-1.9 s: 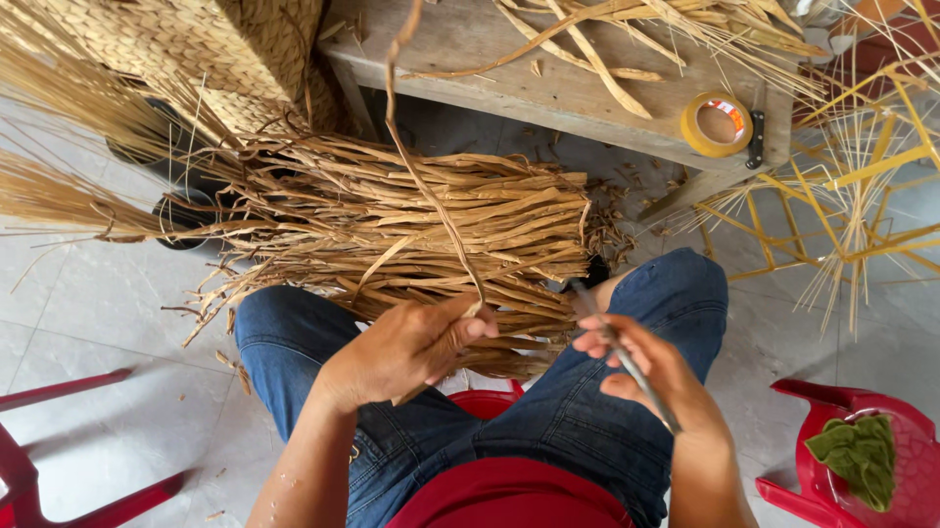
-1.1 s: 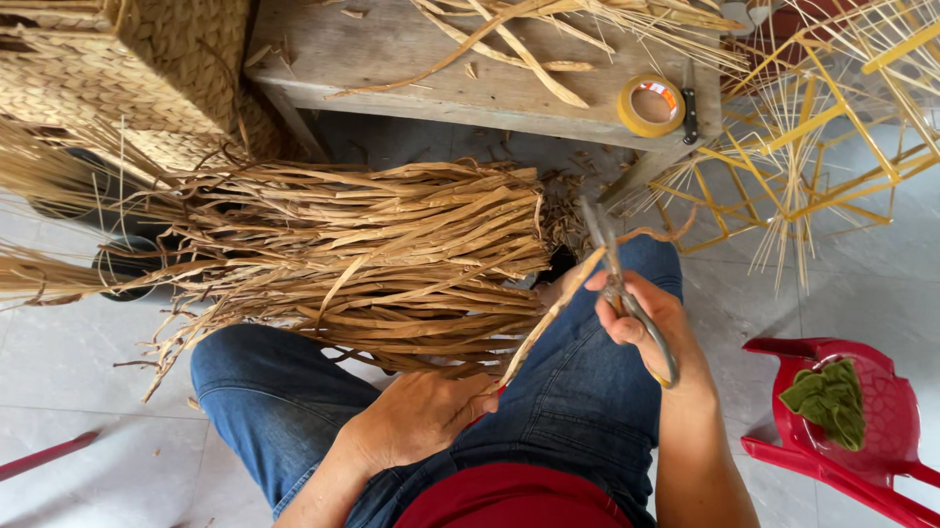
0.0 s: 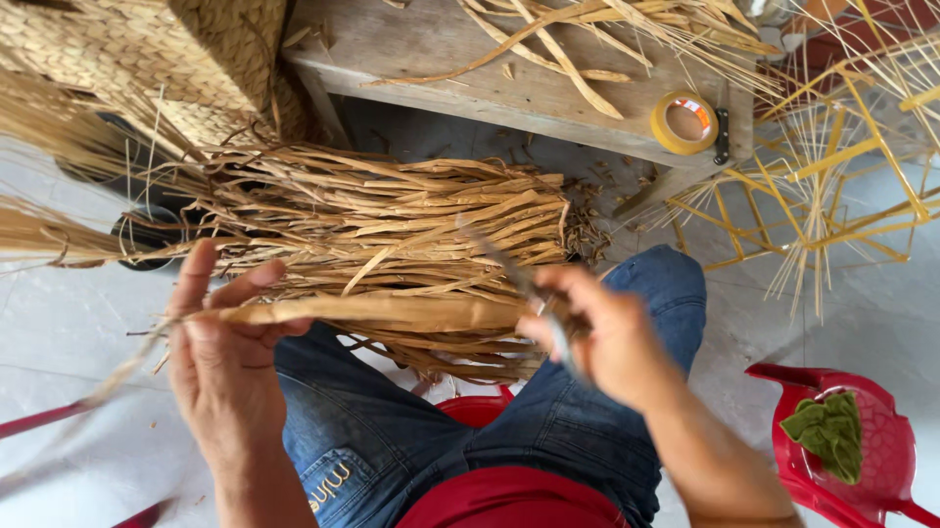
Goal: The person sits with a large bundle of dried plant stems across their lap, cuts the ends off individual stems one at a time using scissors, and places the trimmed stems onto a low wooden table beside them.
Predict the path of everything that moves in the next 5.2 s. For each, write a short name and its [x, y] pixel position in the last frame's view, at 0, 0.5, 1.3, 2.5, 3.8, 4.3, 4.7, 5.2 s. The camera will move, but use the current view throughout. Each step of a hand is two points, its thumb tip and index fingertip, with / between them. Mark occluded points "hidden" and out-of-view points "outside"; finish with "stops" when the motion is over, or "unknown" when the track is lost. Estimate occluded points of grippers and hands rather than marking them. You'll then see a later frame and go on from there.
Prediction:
metal scissors: [540, 301] [554, 288] [570, 274] [549, 345] [553, 347] [617, 322] [630, 316] [555, 424]
dried plant stem: [370, 264] [356, 276] [479, 308] [495, 390] [515, 361] [530, 375] [473, 418] [479, 438]
left hand: [195, 317]/[211, 255] [345, 301]/[335, 279] [448, 337]/[440, 329] [519, 356]/[524, 338] [529, 314]/[529, 309] [577, 360]/[571, 342] [580, 366]/[567, 353] [424, 357]/[389, 336]

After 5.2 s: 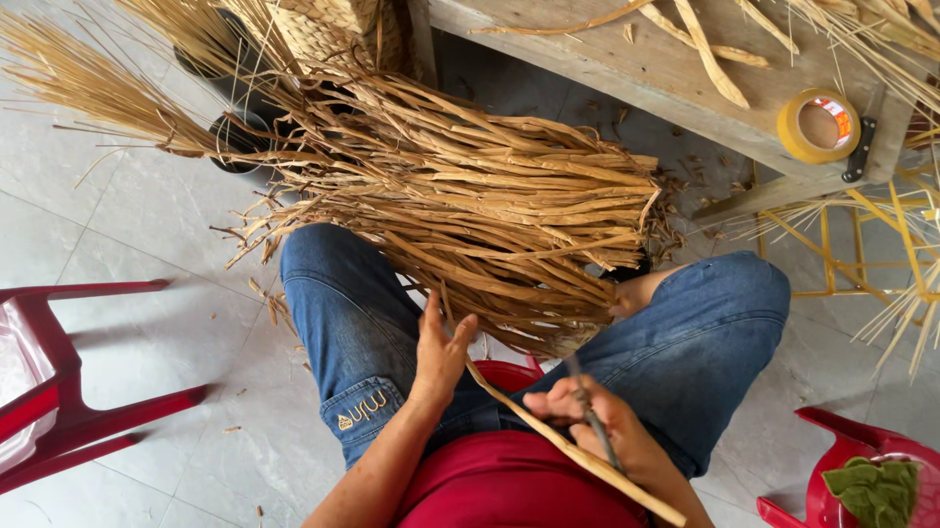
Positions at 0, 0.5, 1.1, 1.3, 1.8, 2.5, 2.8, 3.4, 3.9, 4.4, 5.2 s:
metal scissors: [587, 411] [598, 340] [525, 253] [523, 250] [579, 278] [678, 328] [688, 348] [604, 212] [695, 116] [659, 283] [609, 289]
dried plant stem: [507, 403] [499, 392] [435, 323] [386, 325] [431, 273] [545, 321] [535, 293] [381, 111] [719, 69] hidden hidden
left hand: [470, 313]/[440, 285] [469, 299]/[488, 275] [424, 320]/[469, 295] [364, 350]/[412, 311] [427, 289]/[435, 258] [532, 330]/[547, 309] [537, 284]/[557, 290] [407, 255]/[414, 230] [483, 332]/[486, 330] [468, 343]/[472, 345] [493, 323]/[486, 321]
right hand: [572, 430]/[548, 404] [567, 364]/[561, 330] [500, 254]/[499, 233] [498, 252]/[498, 231] [561, 299]/[560, 260] [647, 352]/[665, 305] [644, 369]/[660, 327] [628, 237]/[619, 194] [677, 118]/[694, 96] [634, 291]/[649, 268] [594, 305]/[600, 280]

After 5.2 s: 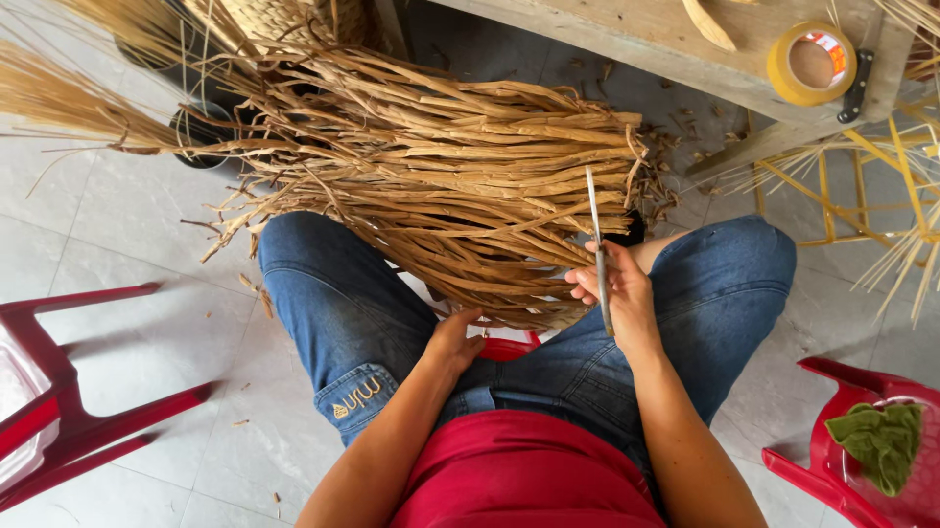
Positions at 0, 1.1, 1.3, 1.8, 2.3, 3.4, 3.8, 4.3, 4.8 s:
metal scissors: [599, 252] [640, 244] [685, 249] [583, 261] [620, 228] [711, 253] [719, 248] [673, 254] [657, 275]
bunch of dried plant stems: [477, 298] [482, 250] [473, 211] [477, 199] [485, 189] stops
dried plant stem: hidden hidden hidden hidden hidden hidden [558, 250] [591, 282] [541, 300]
left hand: [484, 298]/[478, 296] [481, 233]/[500, 233] [458, 194]/[484, 195] [468, 177]/[493, 181] [503, 234]/[526, 240] [551, 258]/[550, 241] [563, 268]/[564, 255] [578, 304]/[575, 271] [556, 264]/[566, 253]
right hand: [584, 271]/[589, 244] [615, 263]/[627, 234] [651, 265]/[670, 234] [564, 279]/[578, 243] [592, 223]/[616, 205] [671, 257]/[699, 229] [676, 254]/[710, 223] [611, 266]/[651, 230] [593, 303]/[632, 250]

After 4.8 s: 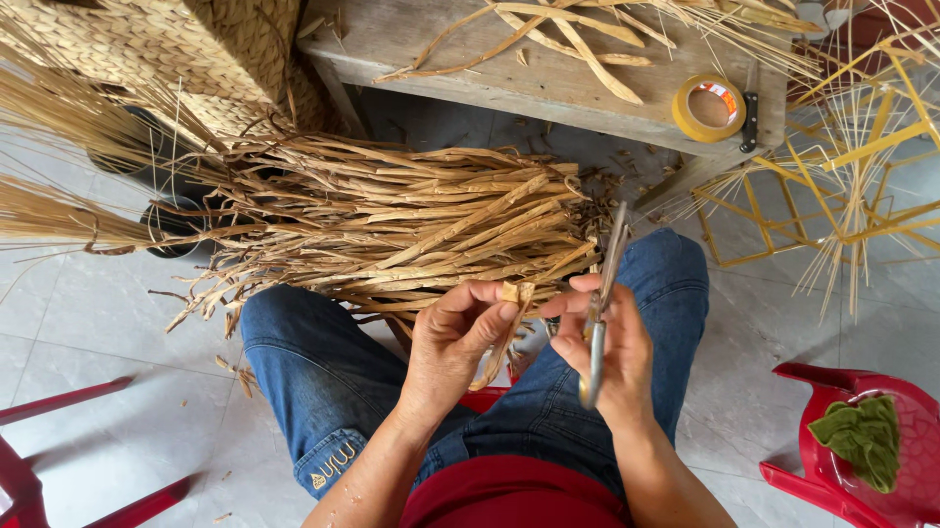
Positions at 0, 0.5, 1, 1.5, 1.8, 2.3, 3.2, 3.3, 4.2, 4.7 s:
metal scissors: [599, 308] [589, 322] [597, 321] [579, 318] [551, 341] [586, 358] [746, 385] [785, 387] [775, 341] [659, 377]
dried plant stem: [499, 345] [505, 343] [515, 373] [508, 364] [515, 366] [458, 371] [609, 362] [619, 364] [534, 387] [576, 387]
left hand: [508, 309]/[516, 298] [516, 322]/[514, 317] [529, 346]/[523, 328] [513, 329]/[512, 323] [516, 325]/[519, 322] [561, 326]/[563, 327] [608, 388]/[608, 389] [557, 350]/[589, 348] [491, 324]/[503, 312] [572, 369]/[556, 356]
right hand: [549, 341]/[574, 288] [540, 347]/[567, 295] [546, 331]/[573, 290] [535, 359]/[564, 291] [512, 395]/[545, 320] [546, 385]/[577, 331] [737, 359]/[755, 330] [778, 370]/[789, 349] [728, 342]/[778, 304] [642, 428]/[648, 351]

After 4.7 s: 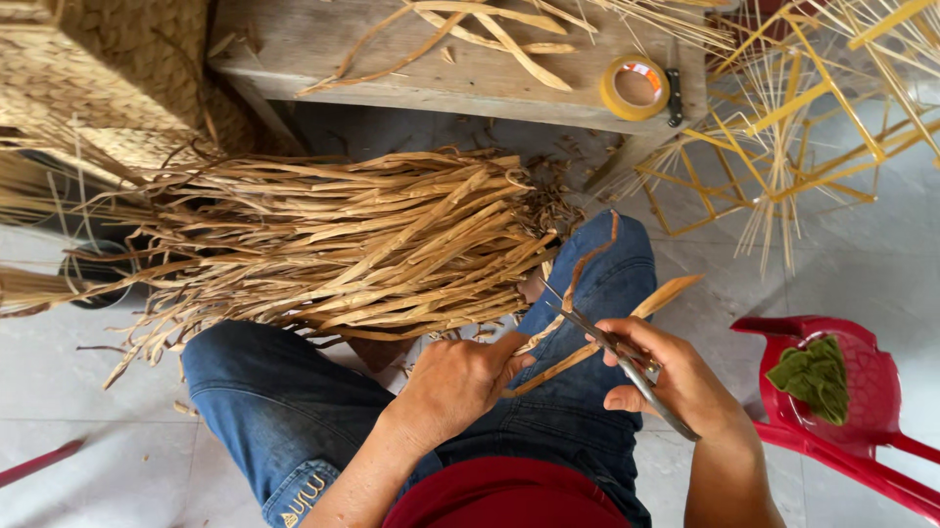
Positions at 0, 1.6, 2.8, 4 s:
metal scissors: [617, 355] [540, 51] hidden [575, 278]
dried plant stem: hidden hidden [389, 233] [483, 365]
left hand: [529, 362]/[513, 351] [398, 324]/[395, 313] [392, 246]/[386, 241] [463, 336]/[469, 321]
right hand: [607, 408]/[604, 331] outside [533, 222]/[532, 216] [517, 316]/[533, 271]

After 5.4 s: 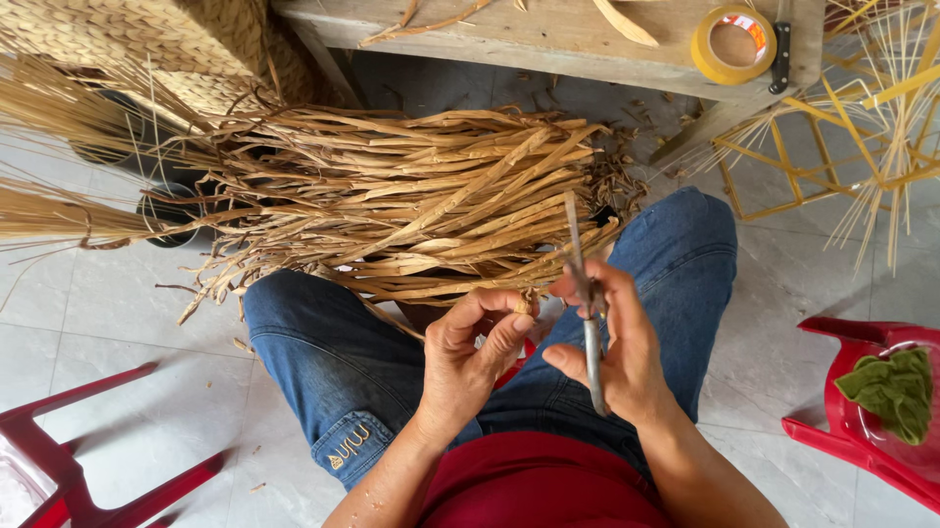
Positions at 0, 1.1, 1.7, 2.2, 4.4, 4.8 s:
metal scissors: [587, 305] [652, 326] [822, 372] [852, 326] outside [602, 218]
dried plant stem: [521, 311] [481, 366] [601, 325] [578, 305] hidden hidden
left hand: [526, 321]/[525, 311] [598, 316]/[595, 305] [464, 276]/[498, 260] [331, 263]/[364, 238] [406, 245]/[400, 235] [461, 198]/[456, 194]
right hand: [545, 359]/[579, 271] [592, 366]/[621, 320] [829, 339]/[866, 313] [861, 284]/[892, 268] outside [581, 235]/[592, 207]

